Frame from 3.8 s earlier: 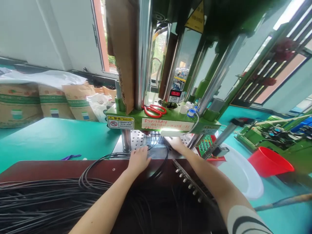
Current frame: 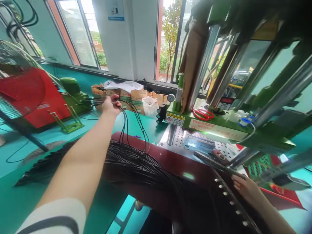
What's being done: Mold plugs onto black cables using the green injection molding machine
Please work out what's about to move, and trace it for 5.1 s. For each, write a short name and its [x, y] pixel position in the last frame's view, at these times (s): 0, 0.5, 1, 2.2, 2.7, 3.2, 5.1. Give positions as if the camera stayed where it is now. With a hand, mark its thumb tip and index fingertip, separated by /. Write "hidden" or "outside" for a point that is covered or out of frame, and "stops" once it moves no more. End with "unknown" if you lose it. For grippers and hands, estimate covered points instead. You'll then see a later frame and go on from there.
bunch of black cables: [125, 120] [109, 141] [132, 134] stops
bunch of black cables: [214, 211] [214, 211] [210, 207] [218, 176] [208, 158] [206, 163] [205, 164]
metal connector holder bar: [232, 197] [232, 197] [224, 187] [208, 146] hidden hidden hidden
metal connector holder bar: [214, 164] [222, 173] stops
left hand: [107, 97]/[116, 95] [94, 120]/[95, 126] [107, 140]/[101, 151] [223, 174]/[220, 172] [209, 149]/[210, 149] [202, 145]/[200, 145] [200, 142]/[201, 142]
right hand: [232, 176]/[235, 175] [230, 181]/[230, 178] [250, 224]/[241, 205] [216, 146]/[215, 146] unknown

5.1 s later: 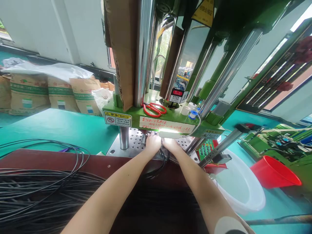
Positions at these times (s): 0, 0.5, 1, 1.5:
right hand: [163, 135]/[160, 137] [162, 135]/[160, 137] [162, 134]/[159, 135] [167, 141]/[167, 142]

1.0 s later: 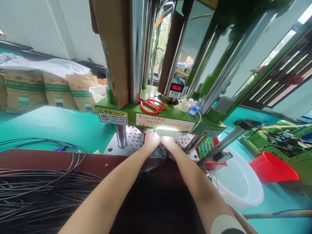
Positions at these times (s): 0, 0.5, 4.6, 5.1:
bunch of black cables: [163, 158] [163, 157] [166, 164] [166, 164]
left hand: [158, 134]/[159, 134] [163, 140]/[163, 136] unknown
right hand: [162, 132]/[158, 133] [166, 139]/[166, 140] unknown

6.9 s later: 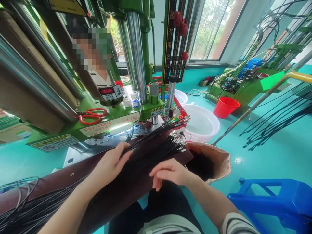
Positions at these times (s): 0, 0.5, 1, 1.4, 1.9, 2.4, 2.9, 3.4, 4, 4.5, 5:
bunch of black cables with bare metal tips: [134, 146] [137, 148] [134, 144] [132, 142] [124, 146] [151, 177] [152, 172] [156, 170] [155, 172] [154, 173] [147, 173]
left hand: [131, 152]/[131, 149] [133, 150]/[131, 157] [130, 146]/[129, 154] [125, 148]/[128, 144] [115, 153]/[114, 163] [150, 203]/[147, 207] [155, 171]/[158, 174] [158, 169]/[159, 176] [162, 161]/[164, 167] [160, 158]/[160, 164] [155, 160]/[154, 170]
right hand: [158, 175]/[149, 177] [146, 158]/[139, 151] [139, 160]/[125, 156] [139, 159]/[129, 149] [145, 160]/[145, 153] [150, 158]/[140, 161] [153, 157]/[146, 154] [154, 142]/[148, 144] [154, 152]/[143, 148] [140, 159]/[132, 157] [137, 176]/[123, 161]

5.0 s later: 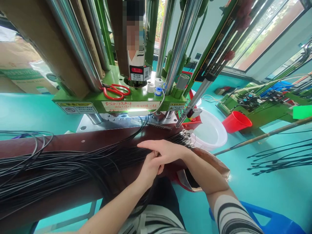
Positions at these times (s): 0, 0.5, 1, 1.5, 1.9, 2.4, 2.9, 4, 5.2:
metal connector holder bar: [160, 127] [158, 127] [166, 138] [169, 138] [169, 137] [166, 137] [165, 137] stops
bunch of black cables with bare metal tips: [156, 166] [150, 162] [155, 164] [159, 166] [155, 164] stops
left hand: [165, 155]/[161, 164] [153, 145]/[150, 153] [168, 154]/[161, 157] [174, 157]/[170, 159] [169, 151]/[165, 156] [171, 152]/[167, 156] [170, 153]/[165, 157] [167, 150]/[162, 154] [150, 136]/[153, 142]
right hand: [148, 166]/[136, 146] [167, 133]/[163, 128] [174, 154]/[170, 145] [176, 153]/[173, 144] [177, 152]/[173, 144] [177, 153]/[172, 145] [175, 155]/[171, 145] stops

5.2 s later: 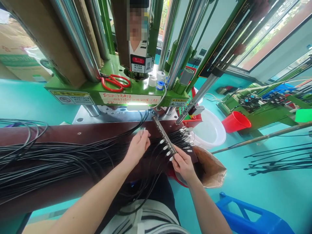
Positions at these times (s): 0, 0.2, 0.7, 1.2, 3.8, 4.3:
metal connector holder bar: [164, 135] [163, 137] [160, 138] [162, 138] [153, 132] [153, 132]
left hand: [150, 131]/[152, 138] [158, 139]/[153, 147] [157, 140]/[151, 147] [142, 137]/[143, 145] unknown

